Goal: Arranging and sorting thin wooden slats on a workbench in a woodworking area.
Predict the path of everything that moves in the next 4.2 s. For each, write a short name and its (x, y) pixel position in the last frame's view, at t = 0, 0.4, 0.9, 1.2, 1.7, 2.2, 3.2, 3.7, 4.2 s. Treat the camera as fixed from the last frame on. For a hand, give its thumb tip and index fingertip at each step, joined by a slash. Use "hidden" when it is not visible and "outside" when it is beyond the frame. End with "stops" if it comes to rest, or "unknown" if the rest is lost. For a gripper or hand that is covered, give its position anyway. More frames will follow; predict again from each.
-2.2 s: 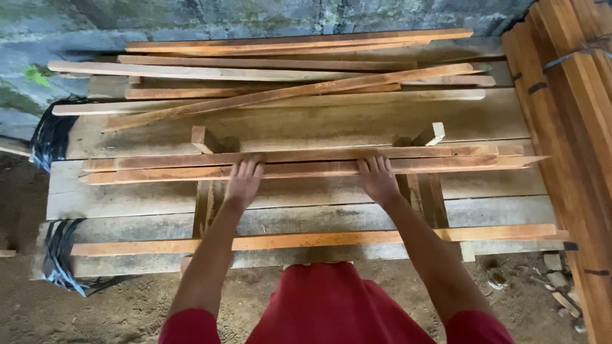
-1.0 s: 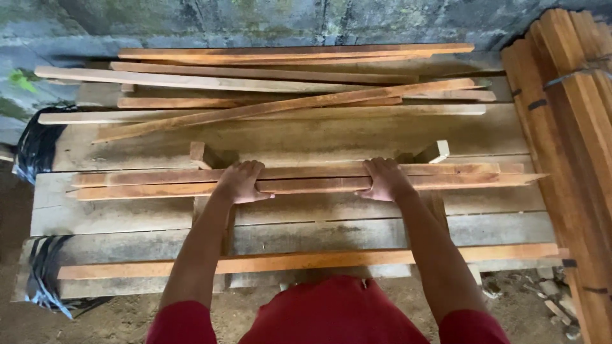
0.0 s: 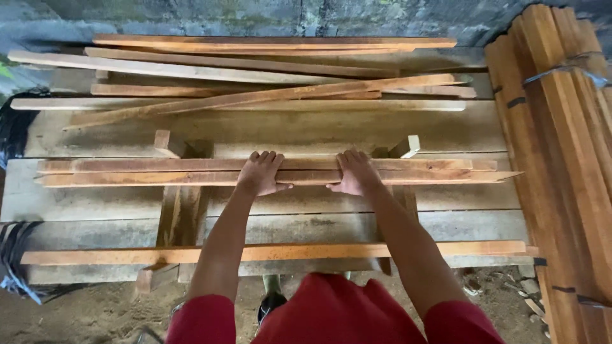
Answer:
stack of reddish-brown slats with a pointed tip: (279, 178) (272, 171) (274, 165) (275, 162) (273, 175) stops
stack of light orange slats: (277, 252) (277, 252) (277, 252) (277, 252) (277, 252) (277, 226) (273, 212) (271, 219) (275, 207)
left hand: (286, 189)/(281, 159) (227, 181)/(222, 151) (221, 176)/(220, 143) (223, 172)/(221, 137) (229, 203)/(218, 165) (242, 241)/(231, 223) (221, 221)/(220, 208) (218, 226)/(222, 202) (216, 227)/(222, 211)
right hand: (333, 186)/(338, 158) (339, 179)/(350, 147) (339, 173)/(351, 147) (339, 172)/(353, 140) (330, 196)/(346, 171) (336, 232)/(343, 219) (331, 216)/(335, 207) (335, 223)/(337, 204) (341, 200)/(342, 193)

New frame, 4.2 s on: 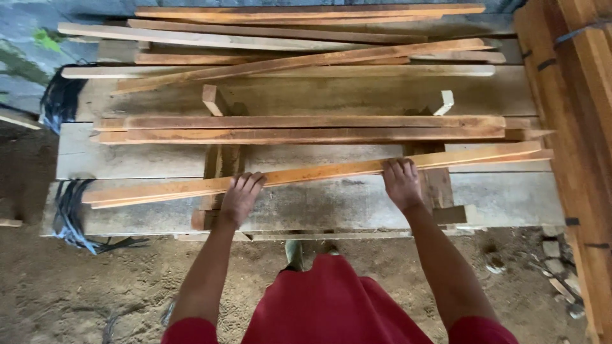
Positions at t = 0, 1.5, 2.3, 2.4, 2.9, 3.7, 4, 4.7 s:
stack of light orange slats: (318, 173) (313, 157) (317, 162) (318, 162) (315, 159) (318, 157) (315, 157) (312, 158)
left hand: (259, 195)/(266, 179) (304, 166)/(306, 127) (272, 171)/(268, 128) (271, 172)/(269, 127) (263, 172)/(261, 126) (364, 168)/(365, 128) (399, 163)/(405, 123) (392, 164)/(405, 129)
right hand: (382, 169)/(384, 161) (321, 168)/(316, 128) (361, 169)/(373, 131) (363, 169)/(373, 129) (361, 168)/(365, 126) (391, 167)/(381, 130) (447, 164)/(444, 125) (460, 162)/(456, 122)

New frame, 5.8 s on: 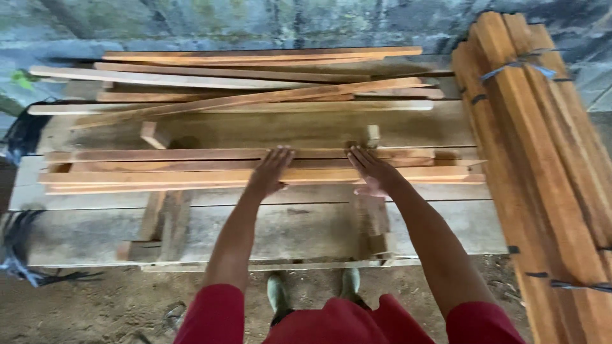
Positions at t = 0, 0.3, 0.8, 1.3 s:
stack of light orange slats: (254, 178) (254, 180) (250, 185) (252, 193)
left hand: (284, 185)/(294, 151) (226, 193)/(229, 153) (213, 194)/(217, 158) (219, 199)/(215, 160)
right hand: (359, 190)/(348, 154) (308, 170)/(300, 151) (293, 178)/(289, 157) (288, 205)/(300, 162)

